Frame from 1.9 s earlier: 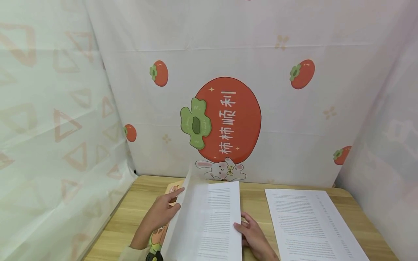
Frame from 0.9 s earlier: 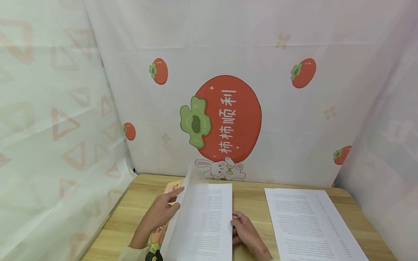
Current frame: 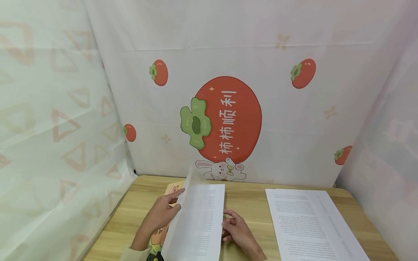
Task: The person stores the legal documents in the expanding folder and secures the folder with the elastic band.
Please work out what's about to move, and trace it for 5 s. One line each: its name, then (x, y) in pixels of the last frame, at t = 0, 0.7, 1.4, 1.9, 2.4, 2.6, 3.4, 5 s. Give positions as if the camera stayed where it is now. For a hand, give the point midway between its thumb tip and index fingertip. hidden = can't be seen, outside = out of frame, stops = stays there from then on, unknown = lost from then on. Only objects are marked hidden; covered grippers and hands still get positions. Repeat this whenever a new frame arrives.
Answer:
printed white document: (201, 225) (196, 225) (192, 223) (192, 223) (191, 223) (190, 223) (191, 223) hidden
right hand: (222, 219) (213, 218) (208, 219) (207, 221) (206, 222) (205, 222) (229, 219) (321, 238)

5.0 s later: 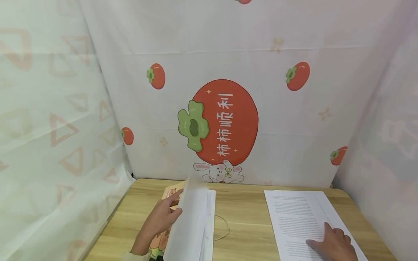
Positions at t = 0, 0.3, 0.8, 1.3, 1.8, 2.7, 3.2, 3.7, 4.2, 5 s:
printed white document: (306, 226) (306, 226) (305, 227) (303, 226) (304, 226) (294, 230) (289, 229) (280, 224) (260, 225) (236, 225)
right hand: (318, 238) (319, 239) (318, 242) (316, 240) (320, 233) (322, 235) (315, 234) (306, 231) (285, 231) (260, 229)

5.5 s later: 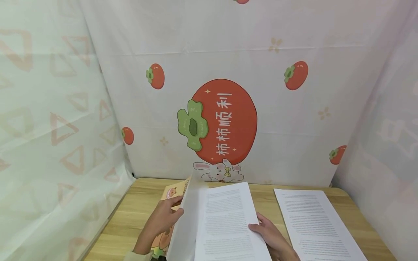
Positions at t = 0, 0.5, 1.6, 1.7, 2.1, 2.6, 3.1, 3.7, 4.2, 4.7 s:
printed white document: (228, 224) (227, 221) (214, 221) (214, 221) (211, 223) (207, 223) (207, 223) (200, 223) (195, 224) (192, 224)
right hand: (249, 220) (248, 215) (235, 220) (235, 221) (231, 221) (231, 219) (235, 220) (228, 220) (218, 221) (212, 221)

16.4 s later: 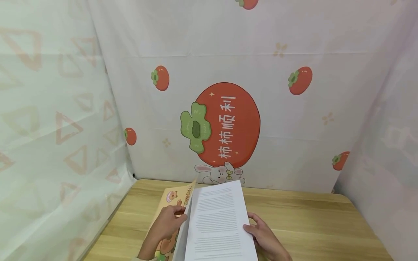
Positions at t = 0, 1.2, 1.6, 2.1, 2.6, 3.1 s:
printed white document: (218, 224) (209, 223) (203, 224) (202, 225) (200, 225) (196, 226)
right hand: (244, 222) (232, 222) (224, 224) (227, 224) (225, 226) (219, 226)

